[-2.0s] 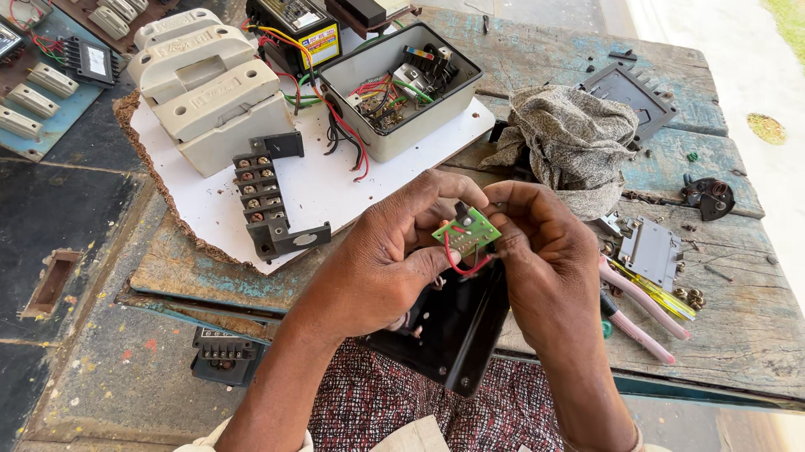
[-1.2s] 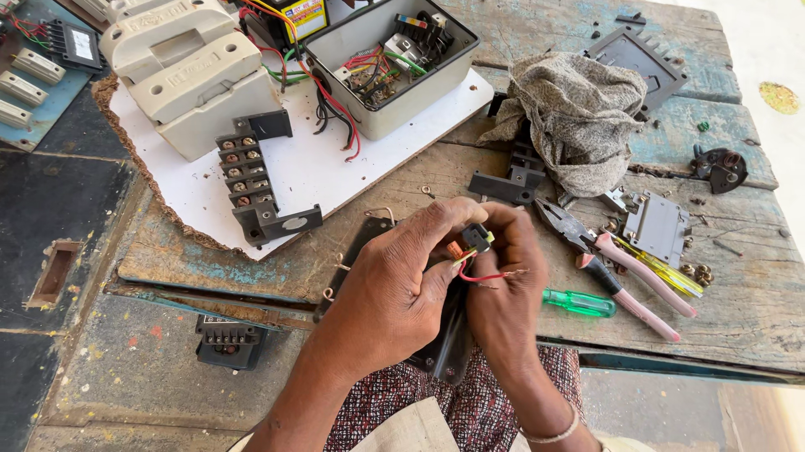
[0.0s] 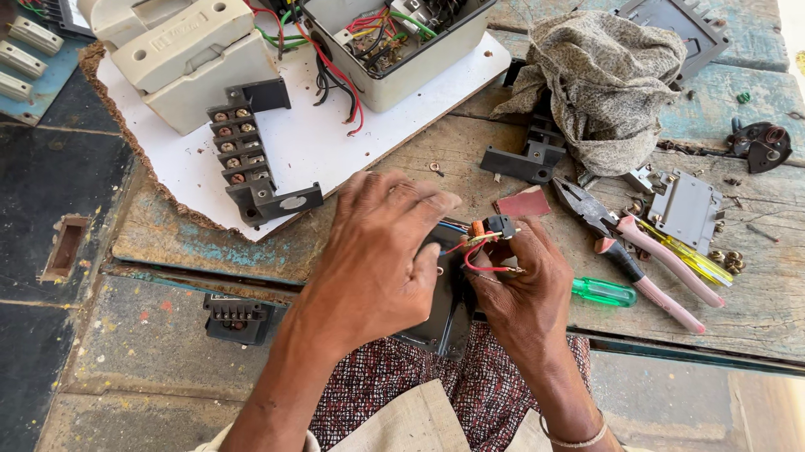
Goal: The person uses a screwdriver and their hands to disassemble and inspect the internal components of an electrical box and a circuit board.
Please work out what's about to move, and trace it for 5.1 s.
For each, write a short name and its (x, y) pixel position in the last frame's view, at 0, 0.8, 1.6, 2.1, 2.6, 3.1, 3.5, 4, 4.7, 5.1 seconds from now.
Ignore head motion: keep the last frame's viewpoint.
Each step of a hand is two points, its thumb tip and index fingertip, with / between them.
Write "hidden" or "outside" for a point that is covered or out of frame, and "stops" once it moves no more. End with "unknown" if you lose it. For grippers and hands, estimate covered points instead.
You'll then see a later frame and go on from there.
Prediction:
small green circuit board with relay and wires: (491, 232) (488, 231) (480, 257) (473, 274) (463, 278) (460, 289) (457, 289) (453, 286) stops
black base plate with coils and copper wires: (415, 282) (405, 292) (407, 282) (397, 266) (401, 270) (405, 271) stops
left hand: (426, 250)/(445, 197) (429, 235)/(445, 229) (445, 263)/(464, 229) (445, 296)/(452, 268) (443, 294)/(457, 253) (451, 322)/(455, 237) (435, 322)/(423, 282) (424, 322)/(428, 288) (422, 322)/(427, 286) (427, 312)/(428, 284)
right hand: (468, 254)/(483, 238) (472, 247)/(491, 240) (466, 264)/(476, 237) (465, 291)/(470, 251) (483, 285)/(480, 272) (476, 290)/(465, 282) (474, 293)/(462, 280) (462, 303)/(466, 273) (472, 304)/(462, 274) (472, 289)/(467, 267)

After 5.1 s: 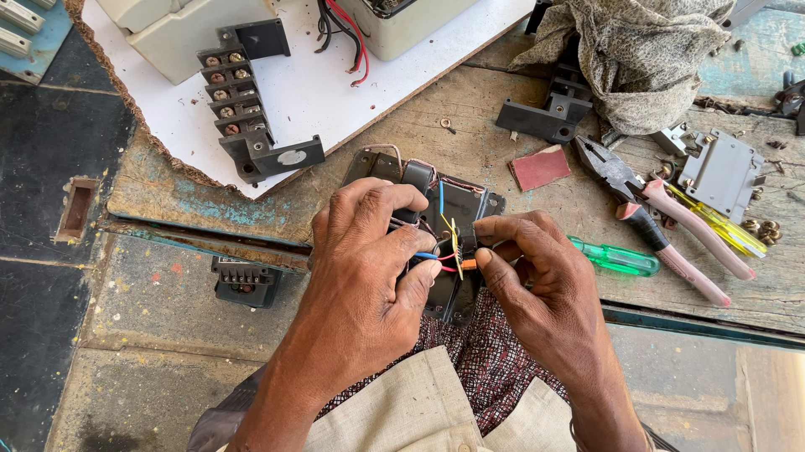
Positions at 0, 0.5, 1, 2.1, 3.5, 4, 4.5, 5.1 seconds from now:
small green circuit board with relay and wires: (460, 249) (460, 250) (474, 235) (476, 237) (478, 238) (480, 246) (479, 254) (469, 252)
left hand: (431, 281)/(432, 251) (432, 256)/(433, 241) (424, 249)/(433, 235) (440, 276)/(444, 244) (452, 262)/(442, 249) (448, 270)/(491, 192) (461, 282)/(484, 202) (455, 278)/(480, 211)
right hand: (482, 257)/(477, 233) (473, 275)/(480, 231) (473, 269)/(484, 219) (477, 269)/(480, 212) (472, 276)/(480, 208) (475, 277)/(480, 209) (488, 279)/(488, 223) (460, 296)/(465, 250)

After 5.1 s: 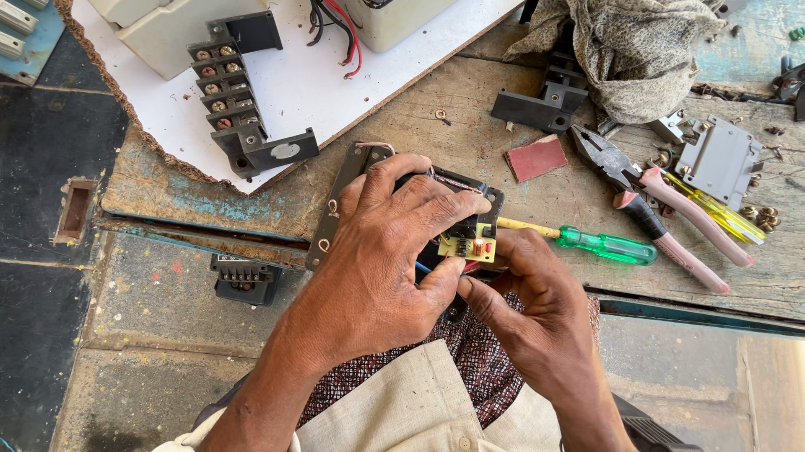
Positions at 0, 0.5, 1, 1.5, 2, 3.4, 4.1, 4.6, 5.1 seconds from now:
small green circuit board with relay and wires: (468, 242) (465, 213) (460, 241) (454, 252) (462, 241) (455, 230) (451, 248) (453, 254) (452, 257)
black base plate with coils and copper wires: (406, 230) (416, 224) (419, 225) (419, 224) (422, 226) (412, 227) stops
left hand: (454, 269)/(478, 200) (446, 238)/(474, 181) (443, 254)/(468, 208) (439, 267)/(472, 217) (408, 296)/(438, 189) (389, 256)/(402, 218) (406, 314)/(413, 237) (428, 311)/(412, 268) (413, 331)/(403, 300)
right hand: (460, 288)/(465, 241) (480, 273)/(481, 232) (484, 275)/(485, 234) (454, 288)/(472, 234) (468, 260)/(477, 224) (474, 238)/(465, 222) (464, 269)/(465, 237) (470, 258)/(458, 246) (468, 267)/(456, 252)

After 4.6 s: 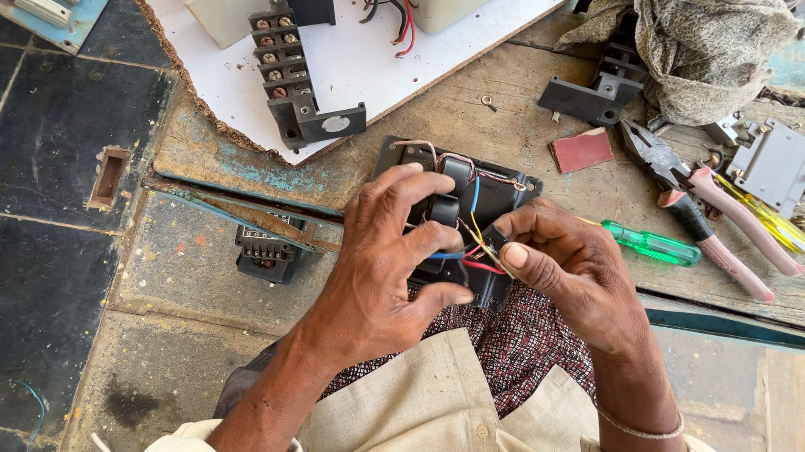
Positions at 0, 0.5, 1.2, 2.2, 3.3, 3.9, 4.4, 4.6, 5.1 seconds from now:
small green circuit board with relay and wires: (491, 246) (490, 249) (483, 259) (482, 264) (510, 250) (508, 250) stops
left hand: (463, 301)/(452, 256) (449, 319)/(440, 288) (457, 285)/(448, 274) (445, 294)/(449, 279) (459, 256)/(469, 252) (459, 273)/(470, 264) (462, 271)/(471, 259) (459, 272)/(472, 264) (449, 273)/(468, 268)
right hand: (509, 251)/(495, 239) (507, 260)/(493, 245) (488, 292)/(496, 262) (476, 303)/(496, 264) (528, 285)/(528, 238) (526, 283)/(522, 238) stops

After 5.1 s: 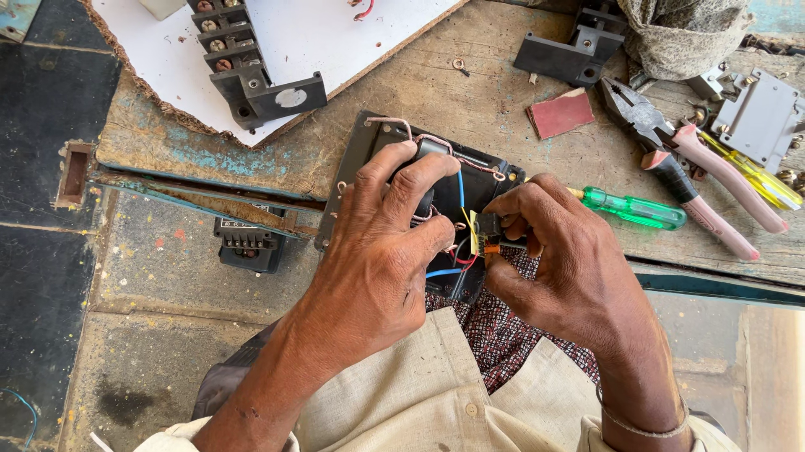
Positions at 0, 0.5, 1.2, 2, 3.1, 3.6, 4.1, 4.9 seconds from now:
left hand: (423, 255)/(443, 248) (442, 232)/(478, 142) (453, 219)/(466, 148) (413, 237)/(437, 212) (437, 260)/(447, 250) (427, 247)/(436, 246) (445, 265)/(452, 255) (434, 245)/(440, 254)
right hand: (503, 267)/(497, 217) (502, 263)/(503, 218) (495, 264)/(502, 218) (489, 265)/(495, 218) (476, 269)/(483, 218) (473, 269)/(485, 226) (480, 272)/(486, 215) (464, 270)/(483, 214)

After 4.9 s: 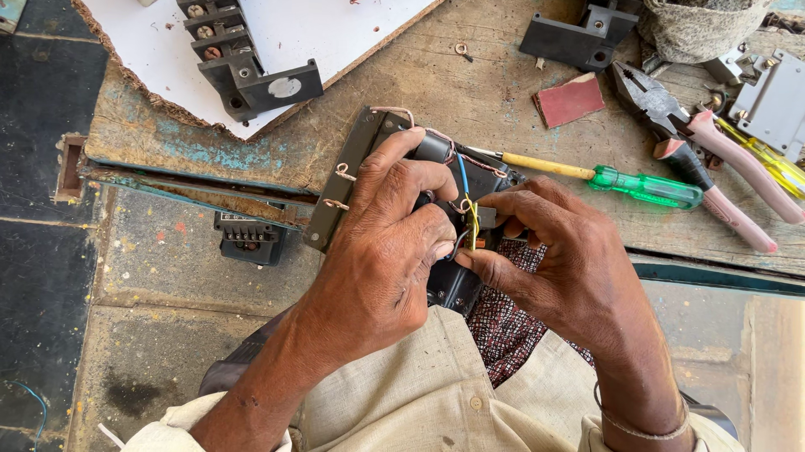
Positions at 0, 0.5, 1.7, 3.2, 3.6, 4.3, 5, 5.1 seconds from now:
small green circuit board with relay and wires: (481, 225) (478, 222) (478, 225) (484, 233) (475, 229) (471, 238) (474, 245) (467, 248)
black base plate with coils and copper wires: (415, 208) (418, 204) (419, 203) (429, 207) (422, 208) (420, 229) stops
left hand: (434, 240)/(439, 249) (441, 236)/(441, 244) (426, 239)/(444, 232) (430, 233)/(406, 151) (422, 203)/(421, 116) (428, 178)/(428, 148) (428, 208)/(429, 146) (430, 194)/(426, 140)
right hand: (465, 265)/(484, 207) (462, 262)/(484, 205) (462, 263)/(483, 210) (467, 272)/(492, 219) (461, 266)/(491, 206) (455, 274)/(486, 214) (452, 283)/(492, 225) (445, 287)/(485, 225)

